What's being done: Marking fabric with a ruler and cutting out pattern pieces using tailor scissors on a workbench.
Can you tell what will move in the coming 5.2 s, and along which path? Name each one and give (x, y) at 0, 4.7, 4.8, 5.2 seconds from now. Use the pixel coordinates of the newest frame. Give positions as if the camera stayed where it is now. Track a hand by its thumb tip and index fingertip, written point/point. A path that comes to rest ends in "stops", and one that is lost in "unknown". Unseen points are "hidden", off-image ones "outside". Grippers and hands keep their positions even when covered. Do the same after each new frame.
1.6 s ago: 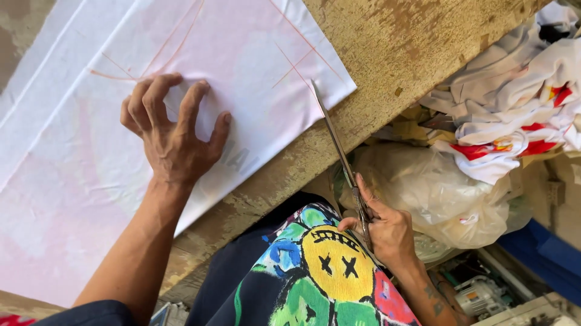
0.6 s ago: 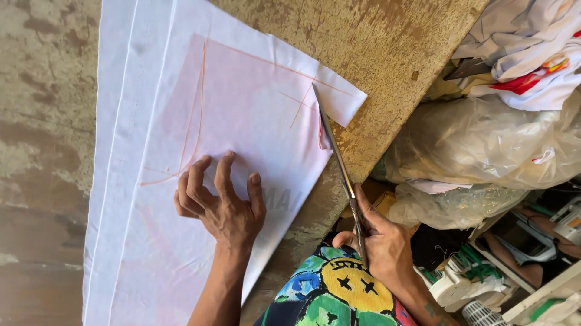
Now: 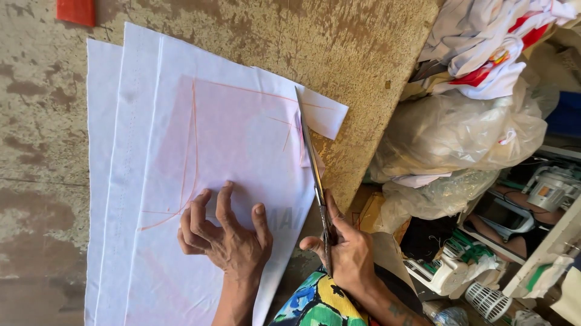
metal tailor scissors: (319, 190) (391, 95) (397, 87) (413, 83)
folded pale pink jersey fabric: (204, 181) (194, 213) (190, 221) (182, 256)
right hand: (303, 243)/(329, 197) (407, 133)/(404, 89) (411, 122)/(408, 83) (451, 112)/(424, 75)

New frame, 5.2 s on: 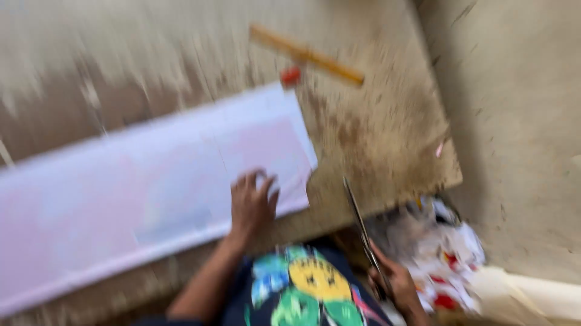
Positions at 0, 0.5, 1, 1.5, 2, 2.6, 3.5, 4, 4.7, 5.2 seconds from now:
metal tailor scissors: (364, 237) (341, 228) (331, 217) (330, 215) (330, 210) (325, 194) (310, 156) (304, 137) (399, 202) (399, 153)
folded pale pink jersey fabric: (145, 195) (175, 198) (186, 202) (190, 204) (192, 203) (195, 200) (202, 199) (201, 194) (188, 193) (176, 198)
thin white fabric trimmings: hidden hidden hidden hidden hidden hidden (274, 102) (274, 102) (383, 179) (391, 178)
left hand: (274, 192)/(273, 179) (290, 209)/(281, 192) (290, 208)/(281, 190) (291, 206)/(281, 188) (292, 206)/(282, 188) (293, 205)/(282, 187) (293, 206)/(283, 188) (295, 206)/(284, 188) (281, 214)/(272, 203) (313, 164)/(299, 169)
right hand: (371, 269)/(373, 241) (354, 269)/(351, 236) (334, 251)/(339, 219) (331, 250)/(337, 217) (331, 243)/(338, 212) (321, 225)/(330, 197) (304, 191)/(315, 163) (302, 169)/(313, 146) (384, 236)/(408, 210) (400, 191)/(409, 156)

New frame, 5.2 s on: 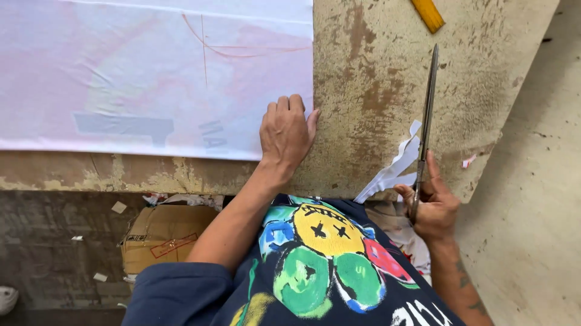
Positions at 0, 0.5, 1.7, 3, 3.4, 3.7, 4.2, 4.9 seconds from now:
metal tailor scissors: (423, 145) (419, 121) (434, 69) (391, 75) (392, 75) (393, 76) (390, 76) (375, 76)
folded pale pink jersey fabric: (150, 77) (148, 62) (214, 110) (243, 126) (242, 124) (241, 123) (238, 123) (235, 124)
left hand: (317, 111)/(298, 111) (300, 110)/(298, 113) (284, 168)/(261, 153) (316, 162)/(304, 142) stops
right hand: (397, 187)/(431, 153) (403, 162)/(430, 125) (493, 94)/(453, 61) (444, 93)/(408, 68) (443, 95)/(407, 69) (444, 98)/(409, 69) (442, 106)/(403, 69) (421, 104)/(383, 66)

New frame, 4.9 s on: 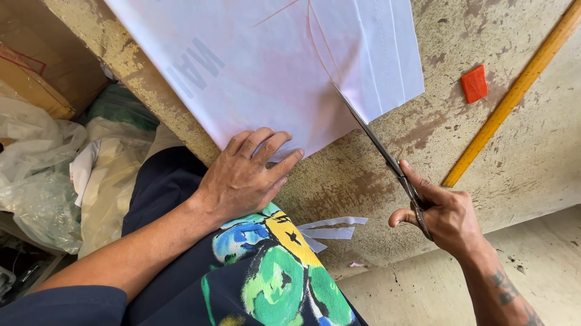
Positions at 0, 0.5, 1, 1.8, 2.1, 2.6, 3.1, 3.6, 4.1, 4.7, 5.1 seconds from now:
metal tailor scissors: (392, 165) (384, 157) (382, 153) (367, 144) (358, 147) (342, 142) (336, 145) (314, 144) (297, 137) (282, 128) (269, 124)
folded pale pink jersey fabric: (254, 59) (252, 48) (244, 45) (232, 13) outside outside outside outside outside outside outside
left hand: (283, 176)/(298, 153) (283, 176)/(299, 151) (282, 175)/(297, 150) (283, 180)/(297, 148) (282, 179)/(295, 148) (268, 166)/(279, 135) (261, 167)/(277, 134) (258, 157)/(279, 121) (236, 135)/(264, 94) (224, 121)/(259, 86) outside
right hand: (394, 220)/(406, 166) (385, 215)/(396, 156) (385, 212)/(394, 156) (366, 209)/(381, 149) (363, 199)/(372, 154) (328, 209)/(359, 152) (319, 209)/(349, 156) (293, 202)/(326, 155) (258, 197)/(308, 150) (241, 179)/(292, 141) (233, 172)/(278, 136)

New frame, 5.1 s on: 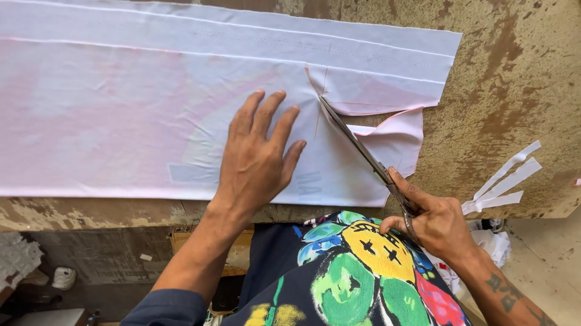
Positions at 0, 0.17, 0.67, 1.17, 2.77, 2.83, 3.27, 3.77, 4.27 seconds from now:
metal tailor scissors: (378, 169) (371, 172) (358, 171) (344, 166) (398, 86) (400, 87) (371, 79) (332, 67) (304, 63)
folded pale pink jersey fabric: (186, 118) (187, 118) (187, 122) (188, 122) hidden hidden hidden (178, 131) (170, 129)
left hand: (301, 138)/(294, 110) (296, 133)/(290, 104) (296, 126)/(289, 79) (297, 120)/(288, 76) unknown
right hand: (388, 218)/(391, 171) (375, 222)/(383, 173) (363, 220)/(372, 173) (356, 210)/(359, 170) (450, 142)/(414, 81) (450, 140)/(415, 80) (416, 138)/(386, 71) (372, 124)/(342, 57) (339, 114)/(318, 47)

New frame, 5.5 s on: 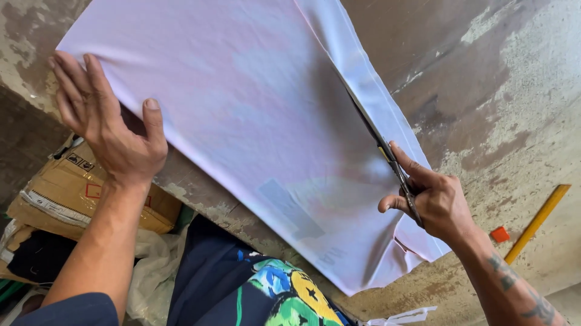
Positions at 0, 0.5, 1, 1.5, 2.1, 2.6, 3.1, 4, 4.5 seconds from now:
metal tailor scissors: (384, 149) (374, 128) (361, 104) (340, 81) (314, 36) (331, 69) (394, 321) (415, 304) (415, 304)
folded pale pink jersey fabric: (254, 122) (254, 121) hidden hidden (277, 129) (277, 126) (277, 126) (277, 126) (272, 121)
long white fabric offcut: hidden hidden hidden hidden outside (351, 38) (408, 157) hidden hidden
right hand: (385, 201)/(394, 148) (374, 187)/(386, 129) (357, 162)/(368, 106) (333, 140)/(349, 80) (304, 100)/(324, 33) (302, 150)/(355, 75) (368, 314)/outside unknown

